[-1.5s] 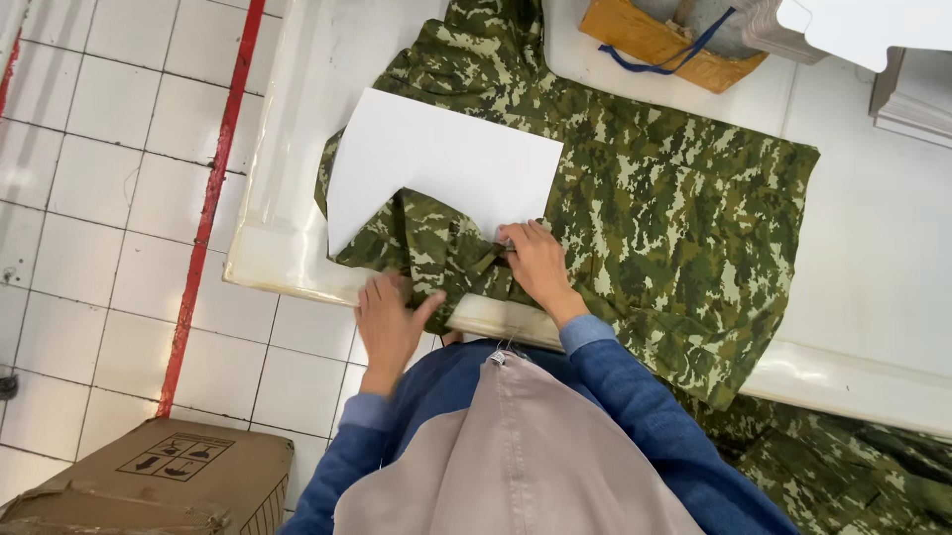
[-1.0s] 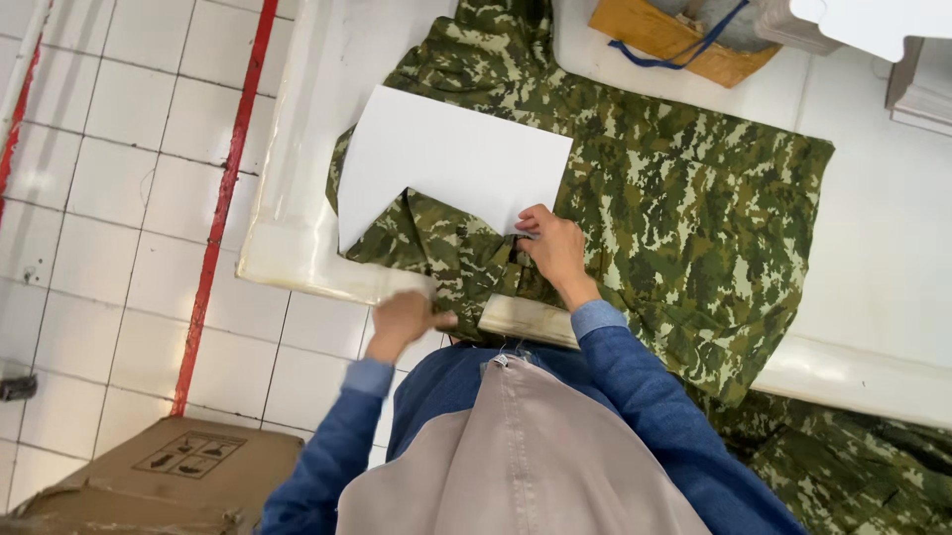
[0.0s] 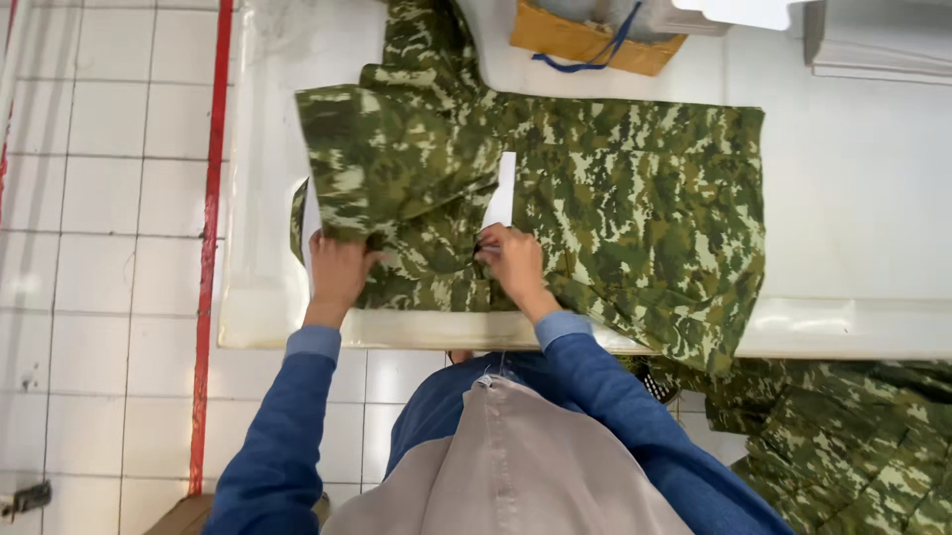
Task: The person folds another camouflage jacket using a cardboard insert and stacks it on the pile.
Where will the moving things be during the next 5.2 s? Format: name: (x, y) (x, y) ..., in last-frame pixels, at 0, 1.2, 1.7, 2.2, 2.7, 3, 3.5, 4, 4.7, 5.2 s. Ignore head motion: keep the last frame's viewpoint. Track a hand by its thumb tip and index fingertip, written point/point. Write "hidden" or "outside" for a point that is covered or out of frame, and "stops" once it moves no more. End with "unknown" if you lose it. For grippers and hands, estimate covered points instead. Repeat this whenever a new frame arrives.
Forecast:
camouflage jacket: (543, 208) (542, 198) (531, 209) (494, 212) (533, 214) (544, 203) (532, 205) (503, 197) (535, 231) (537, 229)
left hand: (383, 262)/(357, 268) (383, 226)/(366, 231) (382, 233)/(365, 234) (367, 232)/(373, 233) (367, 232)/(383, 230) (357, 241)/(388, 222) (366, 237)/(397, 205) (388, 237)/(403, 186) (429, 181)/(394, 162) (426, 215)/(379, 173)
right hand: (479, 262)/(485, 245) (728, 239)/(766, 218) (650, 173)/(675, 155) (587, 127)/(583, 113) (676, 253)/(692, 236) (831, 143)/(818, 159) (670, 223)/(666, 209) (413, 74)/(423, 57) (484, 334)/(508, 328) (675, 153)/(654, 121)

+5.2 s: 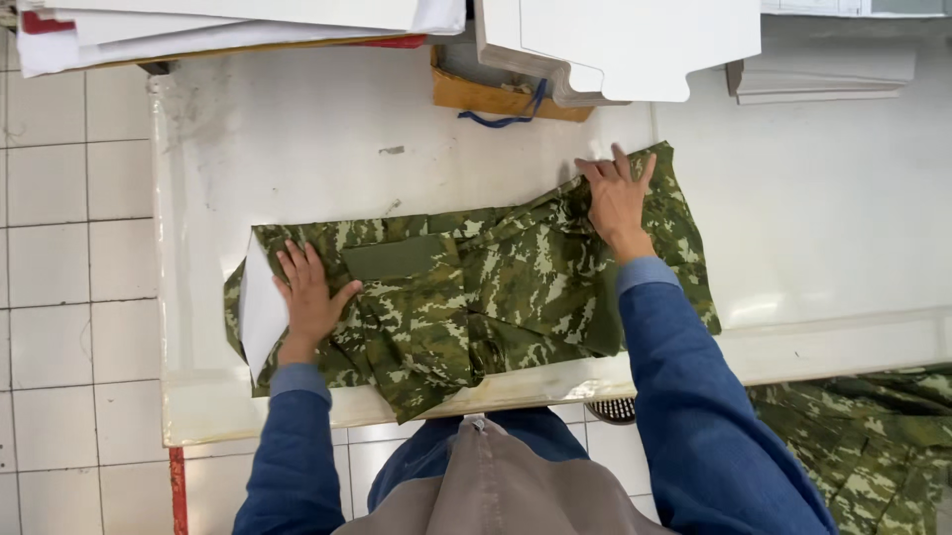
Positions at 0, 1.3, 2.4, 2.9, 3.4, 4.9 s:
camouflage jacket: (476, 290) (455, 306) (485, 305) (487, 294) (475, 288) (448, 281)
left hand: (361, 288)/(307, 250) (365, 309)/(316, 268) (383, 338)/(357, 280) (377, 305)/(373, 305) (342, 292)/(367, 321) (362, 317)/(356, 313)
right hand: (605, 198)/(580, 169) (461, 305)/(474, 318) (587, 286)/(595, 261) (393, 320)/(398, 309) (374, 337)/(396, 334) (348, 303)/(338, 314)

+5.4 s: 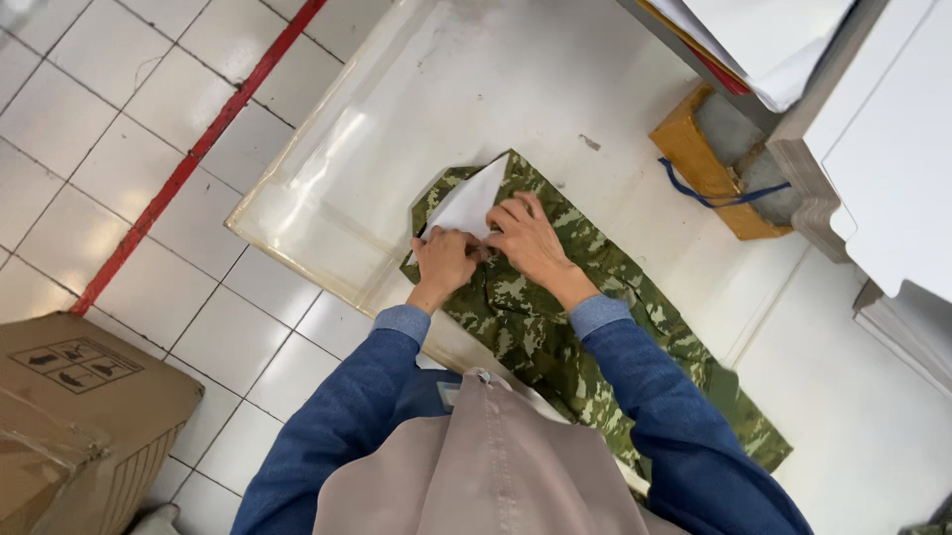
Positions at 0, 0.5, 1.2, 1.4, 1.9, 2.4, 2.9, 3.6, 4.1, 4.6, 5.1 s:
camouflage jacket: (595, 305) (590, 320) (532, 258) (510, 260) (535, 216) (553, 211) (553, 276) (553, 273) (553, 281) (545, 283) (558, 274)
left hand: (478, 259)/(479, 254) (560, 269)/(572, 217) (546, 343)/(560, 323) (483, 365)/(489, 361) (434, 270)/(424, 276) (474, 246)/(466, 282) (527, 253)/(507, 220) (552, 214)/(526, 211) (542, 213)/(515, 234) (532, 204)/(529, 192) (539, 233)/(560, 171)
right hand: (492, 240)/(491, 245) (733, 455)/(767, 492) (491, 185)/(521, 167) (418, 206)/(441, 172) (580, 340)/(613, 318) (580, 303)/(591, 324) (612, 285)/(634, 290) (604, 250)/(599, 279) (617, 242)/(620, 269) (626, 251)/(637, 244) (614, 273)/(632, 201)

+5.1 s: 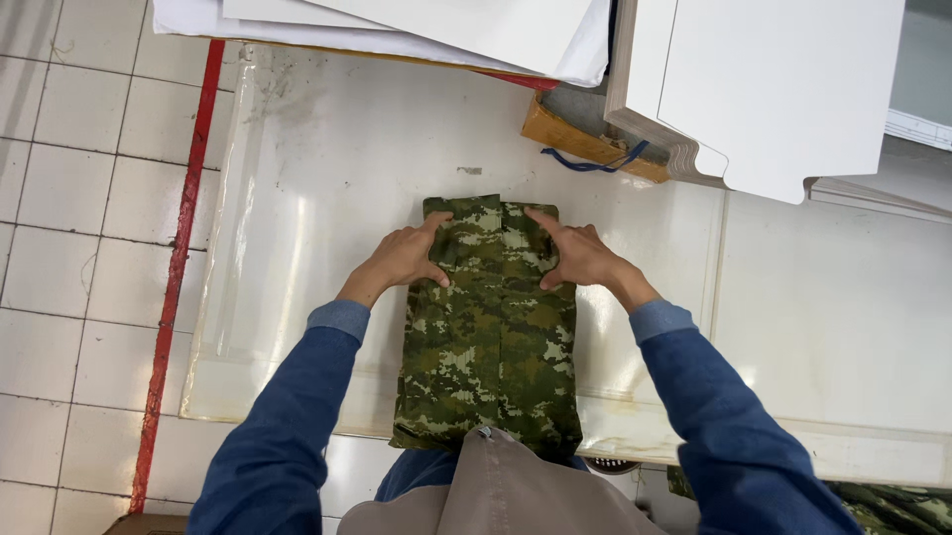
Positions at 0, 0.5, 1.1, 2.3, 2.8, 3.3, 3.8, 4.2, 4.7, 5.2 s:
camouflage jacket: (489, 324) (486, 337) (490, 330) (573, 344) (590, 353) (593, 347) (596, 345) (562, 345) (559, 358) (567, 344)
white cardboard insert: hidden (492, 237) (491, 231) (535, 276) (519, 299) (511, 316) (523, 306) (489, 307) (466, 335) hidden
small clear clip: hidden hidden hidden hidden (595, 311) (482, 330) (473, 325) (455, 329) hidden hidden
small clear clip: hidden hidden hidden hidden hidden (586, 395) (586, 395) (561, 389) (545, 267) (517, 251)
left hand: (451, 296)/(448, 226) (485, 270)/(469, 254) (443, 255)/(432, 244) (492, 343)/(481, 338) (487, 341)/(478, 336) (479, 339)/(479, 336) (474, 340)/(475, 341) (452, 336)/(452, 332) (530, 301)/(512, 270) (512, 271)/(499, 260)
right hand: (541, 299)/(528, 221) (517, 303)/(522, 266) (533, 257)/(553, 249) (649, 172)/(650, 160) (598, 311)/(596, 303) (492, 331)/(491, 319) (480, 326)/(482, 323) (559, 418)/(558, 390) (545, 284)/(549, 272) (527, 258)/(525, 251)

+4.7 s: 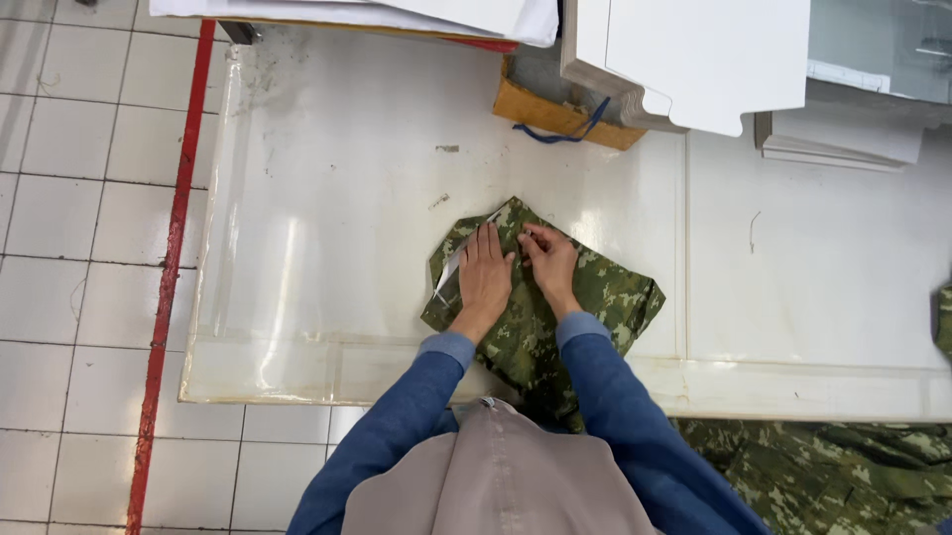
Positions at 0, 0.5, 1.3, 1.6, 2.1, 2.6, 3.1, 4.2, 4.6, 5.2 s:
camouflage jacket: (543, 309) (550, 300) (547, 305) (543, 315) (624, 309) (622, 305) (677, 275) (703, 270) (732, 294) (837, 304)
camouflage jacket: hidden hidden hidden hidden (841, 525) (841, 525) (841, 525) (841, 525) (841, 525) outside
small clear clip: (524, 232) (495, 217) (493, 217) (495, 220) hidden hidden hidden hidden hidden hidden
left hand: (511, 258)/(492, 232) (492, 237)/(480, 225) (486, 229)/(481, 223) (482, 231)/(483, 235) (569, 242)/(567, 236) (557, 358)/(531, 354) (604, 336)/(602, 329) (620, 330)/(618, 320) (700, 339)/(664, 341) (658, 356)/(657, 347)
right hand: (524, 243)/(527, 232) (504, 218)/(502, 211) (617, 288)/(617, 274) (604, 331)/(601, 337) (638, 414)/(631, 389) (673, 395)/(695, 385) (733, 361)/(785, 347) (745, 362)/(785, 357) (831, 392)/(836, 392) outside

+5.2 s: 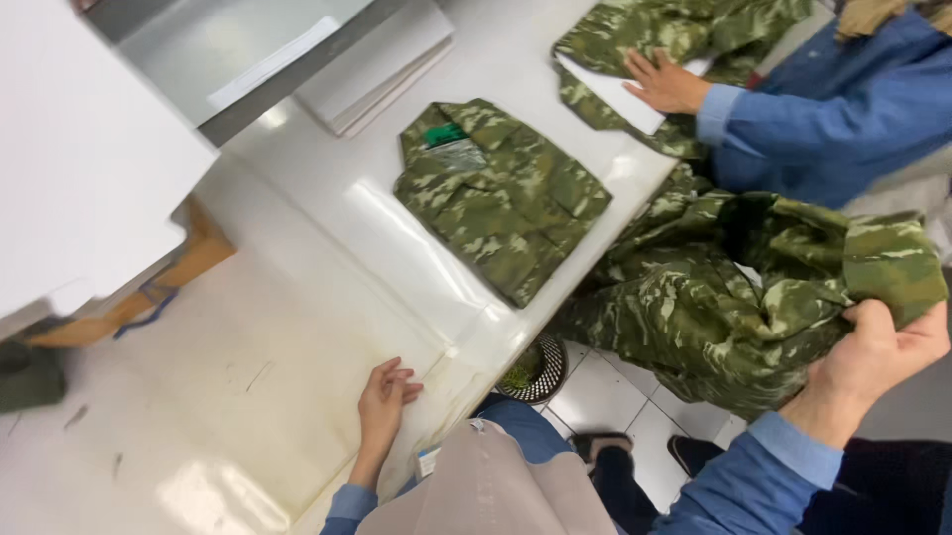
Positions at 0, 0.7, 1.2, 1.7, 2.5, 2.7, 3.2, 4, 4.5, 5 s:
camouflage jacket: (744, 297) (299, 443) outside (261, 262) (258, 363) (258, 378) (314, 364) (311, 399) stops
white cardboard insert: hidden hidden hidden hidden hidden hidden hidden outside outside (61, 379)
left hand: (399, 382)/(400, 368) outside outside outside outside outside outside outside outside outside
right hand: (859, 309)/(899, 266) (264, 374)/(249, 355) (299, 390)/(287, 377) outside (409, 346)/(432, 338) (455, 362)/(472, 352) (501, 340)/(505, 335) (184, 301)/(184, 264) (89, 299)/(46, 283) (153, 470)/(155, 460)

